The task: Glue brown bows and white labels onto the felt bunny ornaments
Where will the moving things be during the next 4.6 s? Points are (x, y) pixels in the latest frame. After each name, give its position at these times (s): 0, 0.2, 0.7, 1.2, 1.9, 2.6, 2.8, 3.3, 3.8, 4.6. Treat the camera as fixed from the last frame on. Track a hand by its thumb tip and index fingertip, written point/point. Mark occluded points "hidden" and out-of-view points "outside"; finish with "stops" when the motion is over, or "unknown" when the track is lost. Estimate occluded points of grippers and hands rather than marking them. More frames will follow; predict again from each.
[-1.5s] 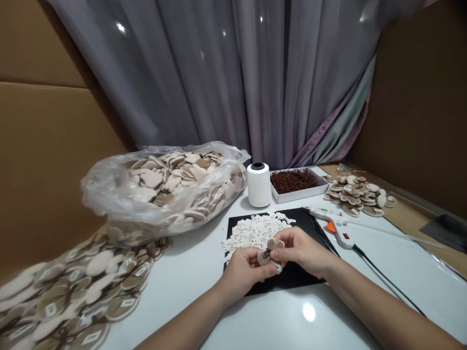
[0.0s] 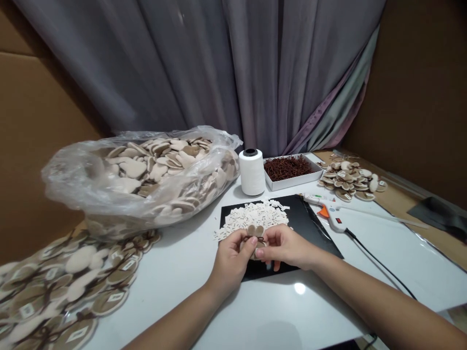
felt bunny with brown bow and white label: (257, 240) (259, 244) (259, 236) (256, 230) (257, 228) (260, 230) (262, 231) (267, 236) (274, 238) (362, 169)
left hand: (258, 238)/(257, 245) (259, 240)/(258, 248) (261, 241)/(259, 238) (257, 236)/(254, 235) (261, 238)/(257, 235) (263, 239)/(264, 239) (264, 240)/(263, 241) (269, 249)/(261, 251) (255, 237)/(261, 240) (247, 235)/(251, 243)
right hand: (255, 257)/(265, 255) (254, 256)/(266, 260) (268, 248)/(276, 244) (267, 235)/(269, 236) (268, 233)/(268, 238) (277, 242)/(271, 240) (275, 235)/(271, 236) (267, 238)/(271, 239) (271, 231)/(282, 236) (364, 146)/(364, 146)

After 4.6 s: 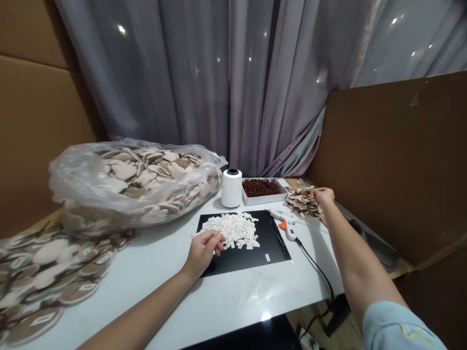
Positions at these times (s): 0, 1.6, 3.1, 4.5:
right hand: (313, 180)/(314, 179) (222, 265)/(217, 254) (233, 254)/(232, 250) (234, 248)/(236, 248)

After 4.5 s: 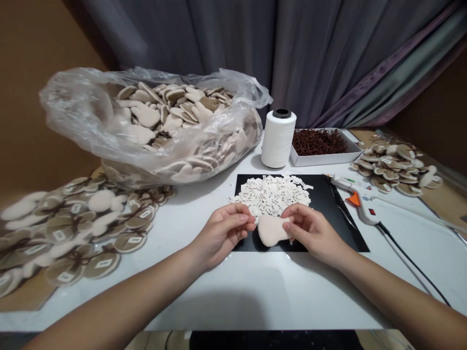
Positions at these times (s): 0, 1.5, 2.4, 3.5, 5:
plain felt bunny: (272, 230) (268, 242) (263, 238) (261, 243) (259, 244)
left hand: (253, 218)/(249, 215) (267, 255)/(268, 251) (265, 251)/(268, 249) (261, 249)/(258, 249) (259, 250)/(259, 248)
right hand: (282, 223)/(283, 221) (270, 251)/(268, 254) (269, 251)/(264, 255) (269, 250)/(267, 253) (269, 248)/(266, 251)

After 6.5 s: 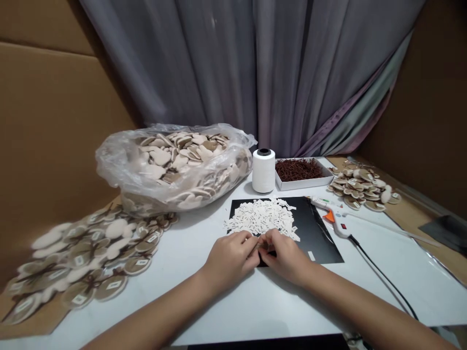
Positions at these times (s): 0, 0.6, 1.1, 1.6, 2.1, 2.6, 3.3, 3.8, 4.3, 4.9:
plain felt bunny: (260, 244) (264, 236) (244, 219) (250, 225) (252, 227) (249, 225) (251, 237) (257, 232) stops
left hand: (253, 248)/(255, 248) (257, 237)/(260, 238) (237, 220)/(240, 222) (242, 225)/(245, 227) (248, 230)/(249, 231) (249, 228)/(251, 226) (255, 240)/(257, 242) stops
right hand: (266, 248)/(265, 247) (267, 239)/(269, 234) (255, 197)/(259, 200) (257, 211)/(266, 219) (256, 231)/(264, 241) (255, 259)/(259, 271) (254, 233)/(259, 240) (255, 222)/(260, 228) (256, 219)/(260, 225) (254, 222)/(259, 227)

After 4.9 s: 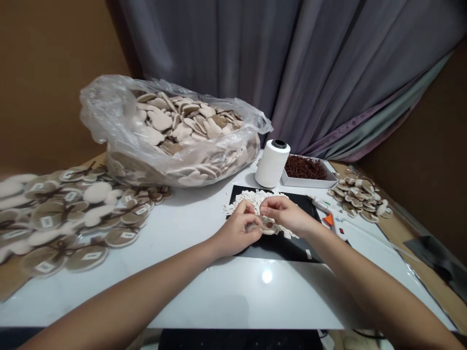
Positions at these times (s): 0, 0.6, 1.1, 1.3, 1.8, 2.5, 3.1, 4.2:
plain felt bunny: (261, 225) (259, 223) (255, 227) (256, 224) (256, 225) (256, 225) (257, 224) (253, 207)
left hand: (259, 229)/(261, 231) (257, 226)/(260, 225) (259, 228)/(261, 226) (258, 225)/(260, 224) (259, 227)/(261, 226) (259, 228)/(261, 225) (260, 227)/(261, 226) (248, 211)/(250, 211)
right hand: (260, 212)/(265, 217) (274, 215)/(273, 219) (265, 226)/(263, 231) (270, 230)/(267, 236) (268, 229)/(263, 227) (270, 233)/(262, 235) (274, 230)/(268, 233) (264, 214)/(256, 214)

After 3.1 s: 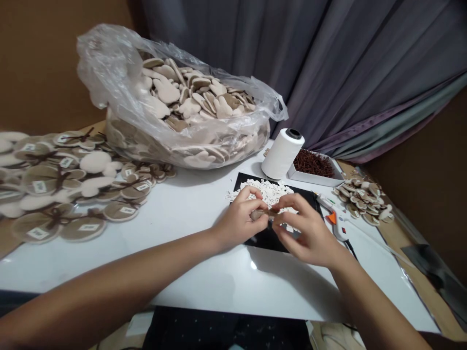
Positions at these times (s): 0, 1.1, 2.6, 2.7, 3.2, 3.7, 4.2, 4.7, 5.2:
plain felt bunny: (263, 213) (259, 196) (258, 200) (258, 200) (273, 243) (266, 224) (259, 206) (269, 209) (266, 210)
left hand: (265, 216)/(266, 216) (254, 199)/(255, 199) (252, 204)/(258, 201) (251, 204)/(258, 201) (264, 247)/(269, 245) (268, 308)/(275, 311) (252, 205)/(260, 202) (260, 212)/(268, 213) (270, 215)/(273, 199)
right hand: (281, 221)/(275, 224) (269, 204)/(261, 203) (271, 183)/(260, 179) (273, 181)/(261, 174) (274, 135)/(279, 136) (281, 139)/(294, 123) (263, 218)/(257, 228) (280, 199)/(276, 210) (282, 197)/(278, 207)

